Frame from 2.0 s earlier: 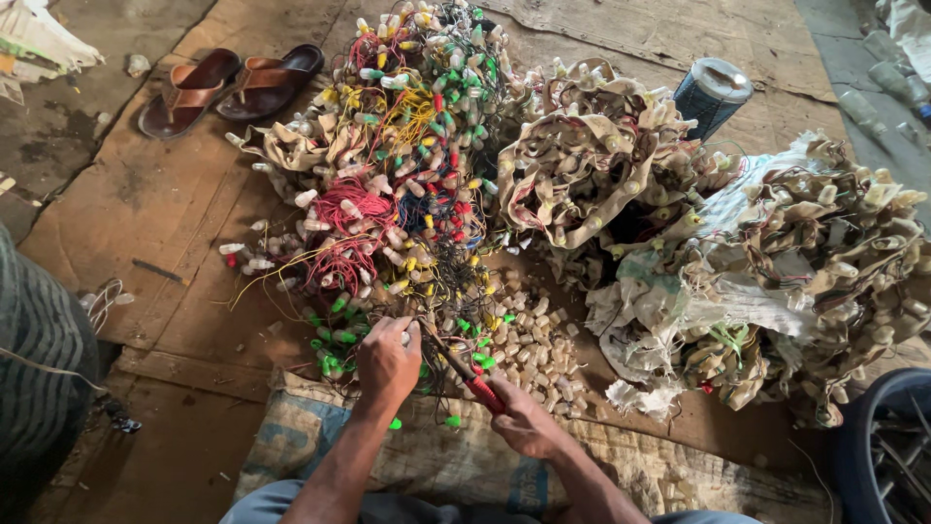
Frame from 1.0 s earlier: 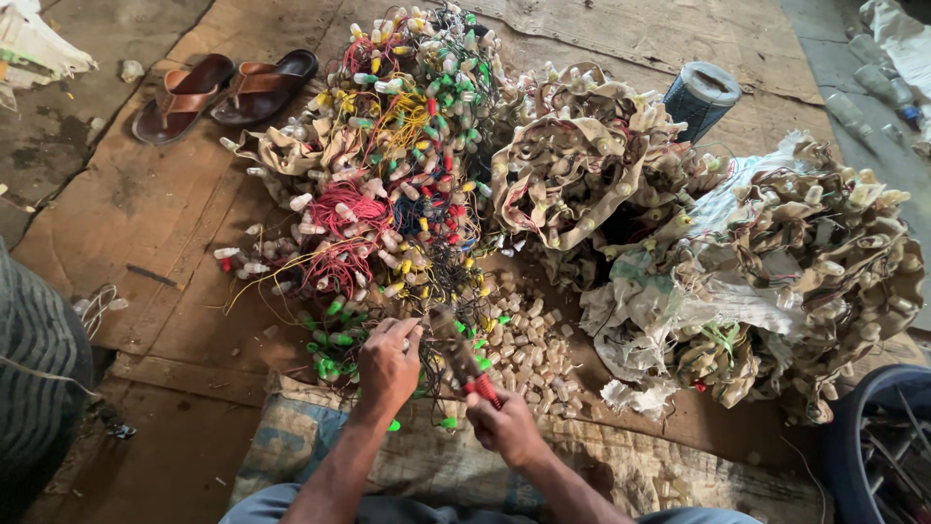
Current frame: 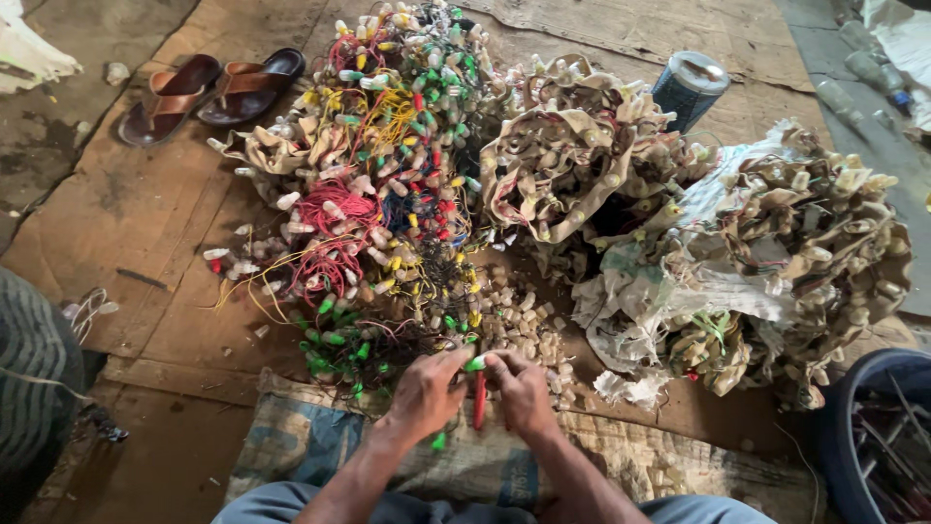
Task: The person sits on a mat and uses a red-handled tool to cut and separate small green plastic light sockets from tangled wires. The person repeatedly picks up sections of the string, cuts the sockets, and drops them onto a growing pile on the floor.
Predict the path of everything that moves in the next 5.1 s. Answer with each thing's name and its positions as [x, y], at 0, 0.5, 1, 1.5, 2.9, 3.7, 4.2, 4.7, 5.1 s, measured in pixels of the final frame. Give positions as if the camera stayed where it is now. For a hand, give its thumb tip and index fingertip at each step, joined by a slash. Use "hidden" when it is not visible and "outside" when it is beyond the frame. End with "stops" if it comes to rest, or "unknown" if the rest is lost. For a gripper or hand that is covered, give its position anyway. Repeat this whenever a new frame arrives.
red-handled cutting pliers: [479, 390] [479, 390] [479, 390] [479, 390] [488, 378] [463, 378] [463, 375] [482, 377] [484, 376]
left hand: [464, 382]/[466, 342] [465, 375]/[466, 365] [468, 379]/[465, 373] [461, 371]/[457, 374] [441, 350]/[439, 343] [409, 328]/[405, 327] [416, 334]/[412, 330] [423, 347]/[421, 339] [422, 349]/[420, 341]
right hand: [488, 359]/[476, 363] [489, 374]/[483, 356] [477, 370]/[471, 368] [495, 374]/[484, 361] [492, 371]/[510, 374] [483, 425]/[471, 414] [478, 422]/[483, 413] [496, 406]/[496, 411] [483, 403]/[497, 396]

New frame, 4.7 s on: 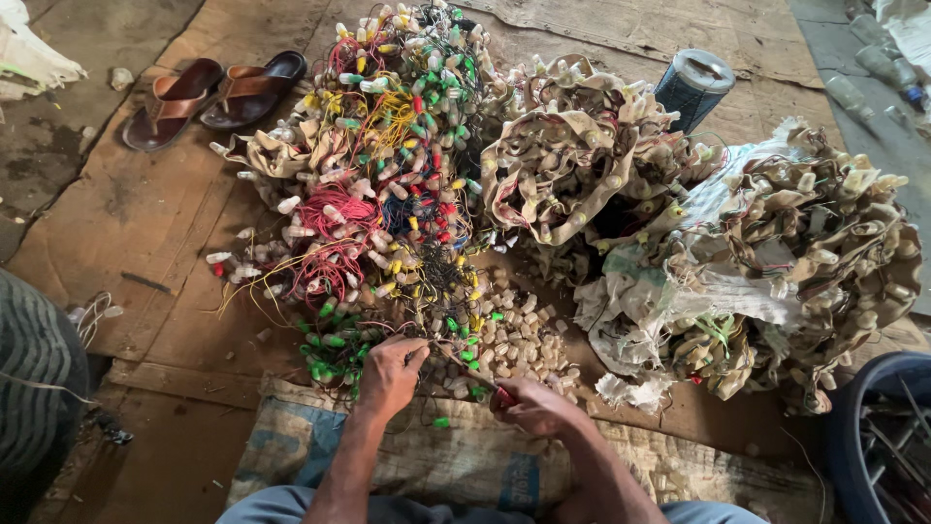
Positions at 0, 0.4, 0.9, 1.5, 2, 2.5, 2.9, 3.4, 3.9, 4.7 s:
red-handled cutting pliers: [483, 381] [484, 380] [497, 374] [527, 407] stops
tangled string of green light sockets: [386, 355] [387, 356] [387, 359] [401, 360] [433, 366] [417, 365] [417, 363] [412, 365] stops
left hand: [426, 350]/[424, 342] [426, 352]/[424, 344] [420, 335]/[424, 335] [432, 325]/[456, 322] [432, 368]/[439, 336] [437, 380]/[444, 358] [461, 377]/[460, 341] [469, 373]/[469, 355] [456, 371]/[461, 362] [457, 375]/[463, 360]
right hand: [499, 409]/[499, 414] [486, 406]/[500, 399] [485, 379]/[489, 394] [459, 392]/[470, 364] [516, 340]/[497, 352] [518, 339]/[522, 326] [484, 358]/[476, 369] [489, 351]/[491, 377] [482, 373]/[479, 353] [479, 365]/[476, 352]

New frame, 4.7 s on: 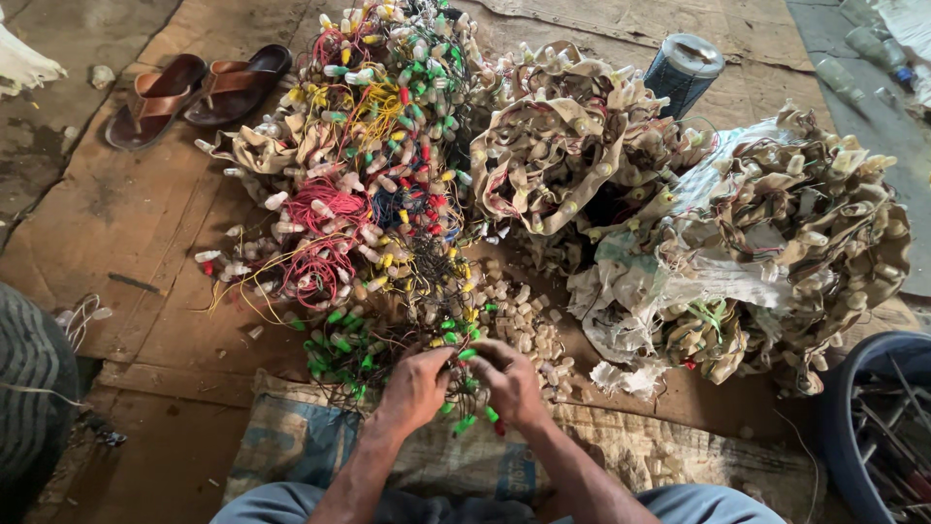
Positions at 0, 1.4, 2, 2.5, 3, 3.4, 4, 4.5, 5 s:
red-handled cutting pliers: [499, 424] [498, 384] [485, 355] [464, 372] stops
left hand: [448, 371]/[454, 356] [436, 351]/[434, 346] [419, 335]/[417, 330] [414, 333]/[411, 328] [418, 339]/[415, 329] [418, 344]/[417, 333] [412, 334]/[409, 327] [411, 337]/[412, 326] [412, 347]/[415, 329]
right hand: [471, 361]/[467, 347] [511, 370]/[524, 374] [485, 370]/[484, 376] [475, 407]/[478, 397] [471, 406]/[480, 394] [464, 402]/[467, 401] [455, 386]/[460, 394] [470, 407]/[470, 394] [471, 401]/[454, 370]

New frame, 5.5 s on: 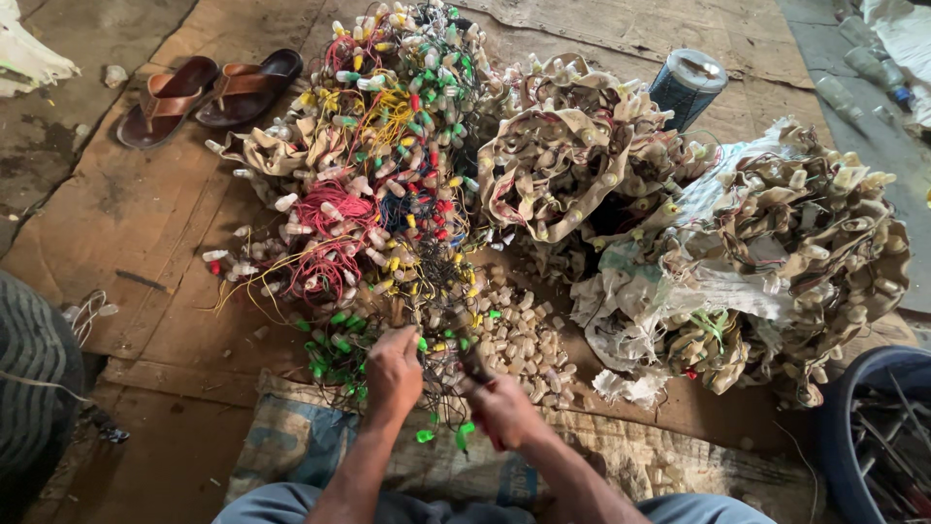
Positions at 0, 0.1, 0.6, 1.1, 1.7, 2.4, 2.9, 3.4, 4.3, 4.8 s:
red-handled cutting pliers: [479, 373] [497, 359] [534, 382] stops
tangled string of green light sockets: [397, 367] [400, 368] [404, 353] [411, 354] [411, 355] [408, 346] [399, 370] [413, 360] [415, 372] [403, 383]
left hand: [415, 338]/[416, 330] [413, 331]/[411, 325] [354, 310]/[362, 304] [377, 314]/[385, 308] [393, 318]/[399, 314] [382, 362]/[358, 302] [373, 329]/[390, 334] [397, 341]/[400, 327] [386, 366]/[374, 360] [456, 383]/[459, 366]
right hand: [469, 383]/[470, 396] [486, 369]/[484, 381] [509, 367]/[518, 342] [436, 410]/[452, 382] [464, 381]/[485, 358] [437, 335]/[425, 326] [523, 308]/[528, 279] [468, 397]/[475, 352] [466, 357]/[472, 331] [475, 375]/[464, 367]

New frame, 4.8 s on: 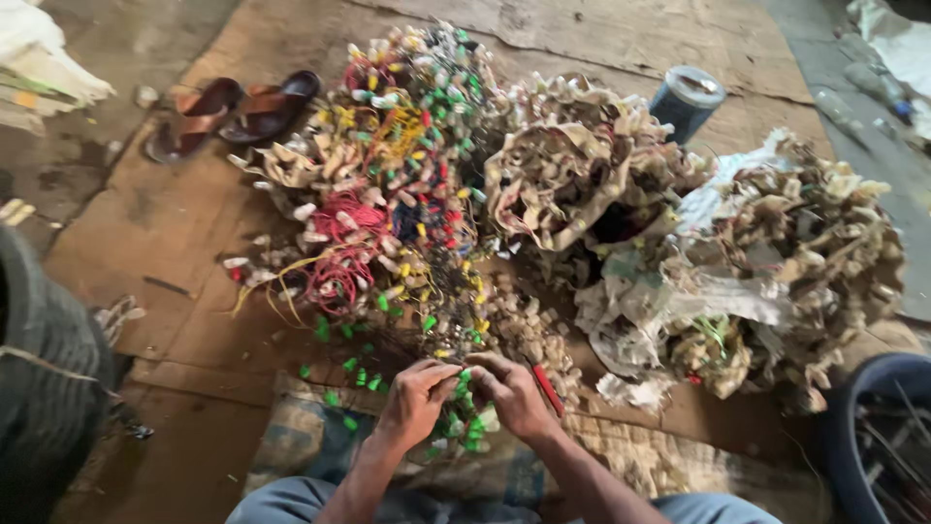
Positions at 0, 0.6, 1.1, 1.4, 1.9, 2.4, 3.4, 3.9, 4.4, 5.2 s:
red-handled cutting pliers: [541, 381] [541, 381] [541, 381] [541, 381] [541, 381] [541, 381] [522, 333] [482, 392] [480, 386] [517, 361]
left hand: [456, 378]/[460, 361] [455, 364]/[452, 352] [456, 360]/[453, 351] [450, 355]/[448, 344] [459, 363]/[456, 336] [459, 361]/[457, 351] [439, 340]/[435, 333] [438, 339]/[436, 330] [442, 341]/[439, 332] [473, 373]/[468, 373]
right hand: [475, 370]/[465, 363] [476, 366]/[469, 356] [474, 358]/[468, 356] [495, 347]/[489, 324] [476, 358]/[470, 345] [474, 357]/[469, 346] [524, 370]/[519, 371] [496, 444]/[488, 431] [486, 425]/[499, 415] [513, 384]/[515, 390]

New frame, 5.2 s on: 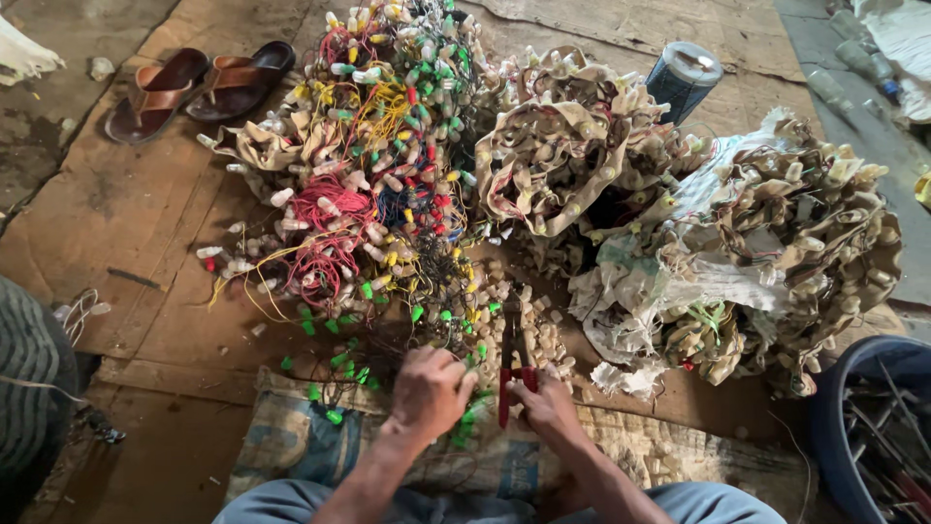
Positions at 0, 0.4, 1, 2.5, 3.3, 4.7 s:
red-handled cutting pliers: [515, 360] [504, 378] [497, 405] [497, 405] [497, 405] [466, 381]
left hand: [470, 373]/[464, 372] [459, 378]/[458, 367] [460, 388]/[469, 379] [459, 382]/[470, 366] [475, 391]/[472, 370] [426, 337]/[424, 329]
right hand: [511, 382]/[513, 389] [505, 385]/[512, 386] [492, 391]/[480, 381] [485, 379]/[480, 372] [490, 379]/[483, 371] [495, 435]/[481, 427]

